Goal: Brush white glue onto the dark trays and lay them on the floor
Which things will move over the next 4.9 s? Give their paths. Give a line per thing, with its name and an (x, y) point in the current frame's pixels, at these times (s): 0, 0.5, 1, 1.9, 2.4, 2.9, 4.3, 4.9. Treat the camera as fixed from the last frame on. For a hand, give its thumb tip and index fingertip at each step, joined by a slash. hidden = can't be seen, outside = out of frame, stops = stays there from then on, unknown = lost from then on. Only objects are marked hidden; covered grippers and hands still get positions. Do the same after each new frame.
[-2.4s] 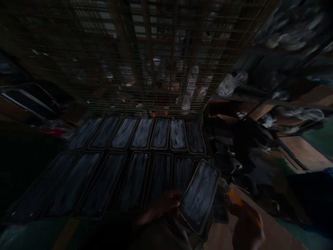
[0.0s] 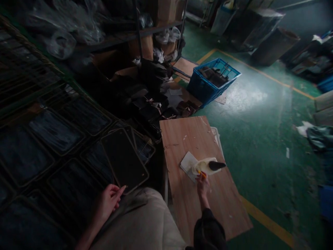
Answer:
orange-handled glue brush: (202, 174) (199, 174) (198, 176) (199, 178) (197, 170) (193, 160) (131, 177) (109, 143)
left hand: (126, 187)/(119, 192) (127, 187)/(122, 195) (126, 187)/(120, 195) (126, 188)/(120, 195) (124, 187)/(117, 194) (117, 188)/(115, 189) stops
right hand: (201, 173)/(200, 173) (198, 175)/(198, 171) (197, 179)/(196, 176) (204, 175)/(203, 175) unknown

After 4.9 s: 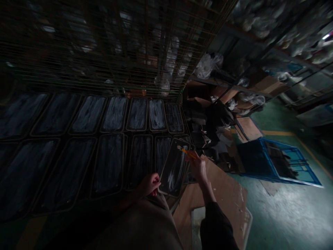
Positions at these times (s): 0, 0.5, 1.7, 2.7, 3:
orange-handled glue brush: (189, 154) (180, 163) (186, 157) (181, 199) (180, 197)
right hand: (189, 155)/(186, 152) (180, 166)/(176, 163) (188, 161)/(184, 159) (183, 209)/(178, 206) (183, 203)/(179, 198)

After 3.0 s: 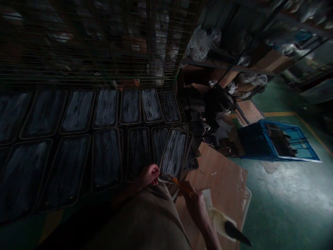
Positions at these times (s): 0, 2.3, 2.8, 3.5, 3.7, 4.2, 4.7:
orange-handled glue brush: (180, 184) hidden hidden (199, 151) (199, 143) (189, 160) (187, 159)
dark rectangular tray: (174, 154) (177, 102) (174, 101) (171, 103) stops
dark rectangular tray: hidden (180, 147) (180, 147) (180, 147) (180, 147) (176, 156) (177, 154)
left hand: (162, 173)/(158, 173) (174, 111)/(173, 108) (171, 110)/(170, 106) (163, 165)/(159, 166) (162, 172)/(158, 169) (162, 167)/(160, 170) (163, 168)/(159, 171)

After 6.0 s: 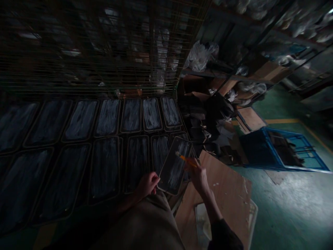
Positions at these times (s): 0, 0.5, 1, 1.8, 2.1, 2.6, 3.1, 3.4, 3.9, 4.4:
orange-handled glue brush: (187, 160) (174, 171) (182, 179) (179, 180) (180, 193) (187, 183) (191, 162) (195, 149) (195, 146) (186, 180)
right hand: (188, 164)/(185, 162) (176, 176)/(170, 173) (186, 181)/(182, 181) (186, 183)/(184, 184) (190, 194)/(187, 195) (192, 183)/(190, 184) (197, 161)/(195, 161) (199, 150)/(197, 151) (199, 146)/(198, 147) (194, 179)/(193, 180)

